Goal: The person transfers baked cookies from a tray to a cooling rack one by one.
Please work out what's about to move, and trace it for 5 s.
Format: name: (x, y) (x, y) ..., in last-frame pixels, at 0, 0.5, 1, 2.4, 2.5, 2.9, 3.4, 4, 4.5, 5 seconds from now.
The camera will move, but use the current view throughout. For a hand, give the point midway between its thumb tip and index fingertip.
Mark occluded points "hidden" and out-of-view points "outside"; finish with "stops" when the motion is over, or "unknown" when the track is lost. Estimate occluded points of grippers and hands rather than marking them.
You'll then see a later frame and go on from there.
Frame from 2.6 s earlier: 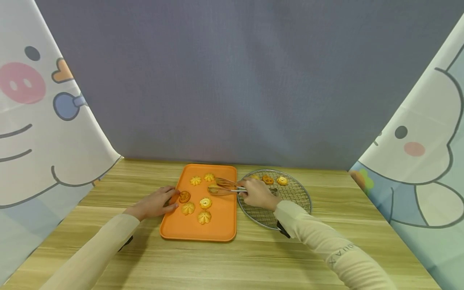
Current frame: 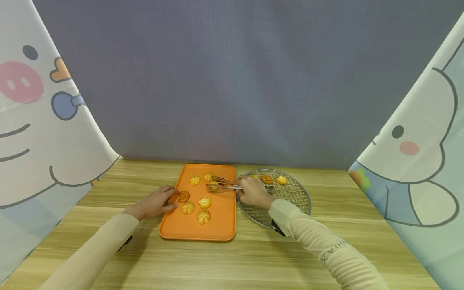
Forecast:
metal tongs: (231, 187) (235, 184) (244, 183) (275, 190) (275, 190) (276, 191) (275, 190) (265, 192) (253, 196) (241, 201)
round golden cookie: (212, 186) (216, 183) (225, 180) (254, 185) (254, 186) (254, 192) stops
right hand: (235, 190) (240, 188) (249, 186) (280, 194) (280, 195) (281, 195) (281, 194) (270, 196) (258, 200) (244, 204)

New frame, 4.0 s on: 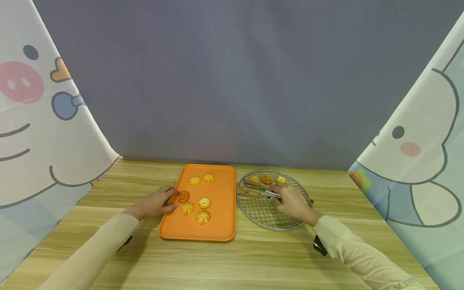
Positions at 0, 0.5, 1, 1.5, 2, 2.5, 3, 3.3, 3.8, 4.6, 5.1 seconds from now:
metal tongs: (265, 193) (253, 196) (241, 201) (230, 202) (227, 199) (226, 199) (225, 199) stops
right hand: (270, 196) (258, 200) (244, 204) (232, 205) (228, 203) (228, 202) (226, 201) stops

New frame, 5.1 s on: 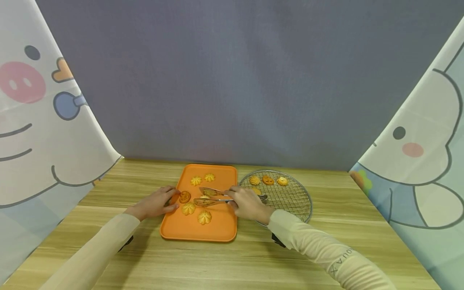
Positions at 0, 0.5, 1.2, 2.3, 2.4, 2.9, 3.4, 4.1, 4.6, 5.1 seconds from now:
metal tongs: (223, 199) (225, 200) (225, 199) (231, 195) (232, 194) (244, 190) (261, 187) (282, 191) (290, 194) (290, 195)
yellow swirl cookie: (204, 201) (205, 202) (205, 201) (210, 195) (212, 194) (225, 188) (242, 185) (262, 186) (270, 189) (270, 190)
right hand: (224, 201) (226, 202) (226, 202) (233, 198) (234, 198) (248, 194) (265, 192) (288, 196) (297, 198) (297, 200)

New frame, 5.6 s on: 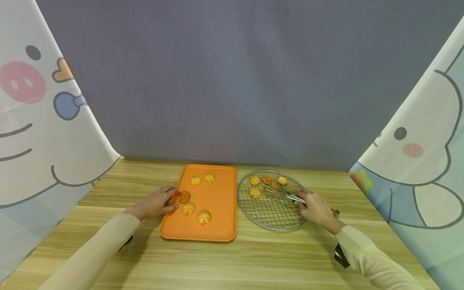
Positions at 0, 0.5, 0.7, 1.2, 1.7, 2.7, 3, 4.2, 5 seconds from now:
metal tongs: (290, 196) (291, 195) (288, 193) (277, 197) (262, 202) (232, 216) (228, 215) stops
right hand: (297, 200) (296, 199) (294, 199) (283, 202) (268, 207) (234, 220) (230, 219) stops

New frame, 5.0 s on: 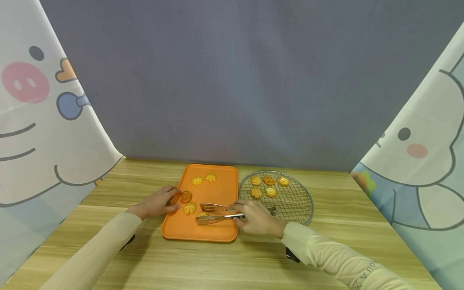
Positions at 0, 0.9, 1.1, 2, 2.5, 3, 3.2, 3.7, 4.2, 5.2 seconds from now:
metal tongs: (227, 213) (239, 205) (244, 202) (272, 195) (289, 194) (302, 194) (305, 195) (308, 197) (309, 198) (300, 196)
flower-shaped golden cookie: (203, 217) (214, 206) (220, 202) (247, 192) (265, 189) (279, 188) (282, 189) (286, 191) stops
right hand: (229, 217) (241, 209) (247, 206) (276, 199) (293, 198) (308, 199) (312, 199) (317, 202) (317, 203) (307, 201)

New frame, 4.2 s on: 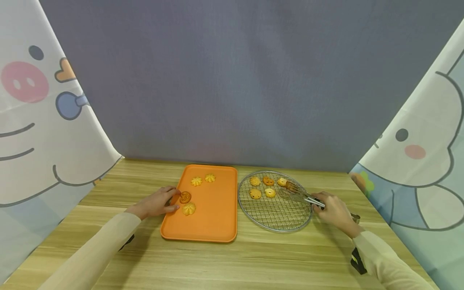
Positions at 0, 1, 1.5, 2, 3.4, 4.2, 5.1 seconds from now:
metal tongs: (308, 198) (299, 196) (283, 198) (264, 202) (221, 208) (214, 206) (213, 205)
right hand: (316, 203) (306, 202) (288, 203) (268, 206) (222, 211) (214, 209) (213, 208)

